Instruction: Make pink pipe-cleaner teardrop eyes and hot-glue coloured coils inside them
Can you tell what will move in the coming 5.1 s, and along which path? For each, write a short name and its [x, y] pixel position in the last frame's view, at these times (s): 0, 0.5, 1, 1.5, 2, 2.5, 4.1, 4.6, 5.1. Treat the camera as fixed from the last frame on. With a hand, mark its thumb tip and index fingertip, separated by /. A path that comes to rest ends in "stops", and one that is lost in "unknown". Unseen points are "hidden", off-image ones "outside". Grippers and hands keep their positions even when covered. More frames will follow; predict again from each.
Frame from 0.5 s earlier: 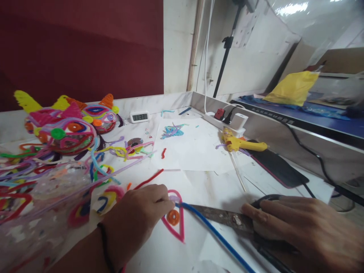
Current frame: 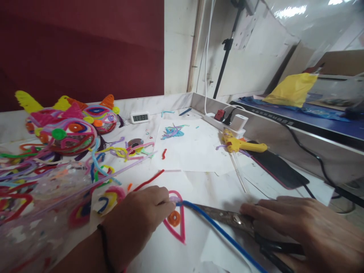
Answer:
black-handled scissors: [232, 204] [224, 189] [217, 178] stops
long blue pipe cleaner: [223, 233] [227, 231] [227, 231] [203, 210] [200, 179] [203, 185] stops
short blue pipe cleaner piece: hidden hidden hidden [174, 204] hidden hidden [169, 207] [168, 211] hidden
left hand: [166, 204]/[171, 215] [167, 204]/[172, 214] [166, 202]/[173, 211] [166, 202]/[178, 204] [164, 205]/[174, 209] [165, 206]/[171, 213] [159, 205]/[171, 203] [166, 200]/[168, 213] [172, 209]/[181, 212]

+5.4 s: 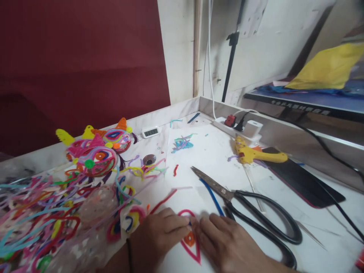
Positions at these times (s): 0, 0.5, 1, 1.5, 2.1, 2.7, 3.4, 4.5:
black-handled scissors: [229, 196] [229, 196] [229, 196] [229, 196] [229, 196] [231, 197] [205, 172] [205, 172]
left hand: [188, 233]/[194, 234] [184, 231]/[194, 230] [183, 227]/[193, 226] [183, 226]/[192, 226] [182, 228]/[192, 227] [185, 230]/[192, 226] stops
right hand: [202, 238]/[195, 232] [202, 239]/[196, 233] [204, 241]/[198, 236] [201, 240]/[197, 234] [249, 158]/[247, 149] [259, 221]/[239, 203] [237, 172]/[235, 164] unknown

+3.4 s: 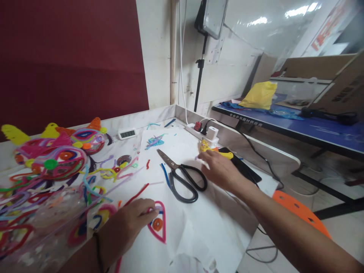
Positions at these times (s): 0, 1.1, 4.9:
yellow hot glue gun: [209, 150] hidden [184, 231]
left hand: [154, 216]/[161, 216] [155, 217]/[160, 217] [148, 216]/[154, 226]

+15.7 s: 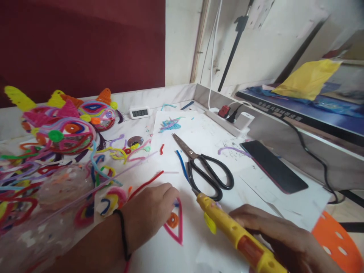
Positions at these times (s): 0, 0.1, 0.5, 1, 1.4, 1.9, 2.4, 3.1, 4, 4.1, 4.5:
left hand: [166, 203]/[174, 208] [164, 203]/[174, 210] [166, 201]/[174, 207] [169, 202]/[175, 206] [167, 203]/[174, 211] [167, 203]/[174, 212] [162, 205]/[171, 216] [169, 202]/[173, 212] [174, 200]/[175, 205] [173, 200]/[175, 205] [176, 202]/[177, 205]

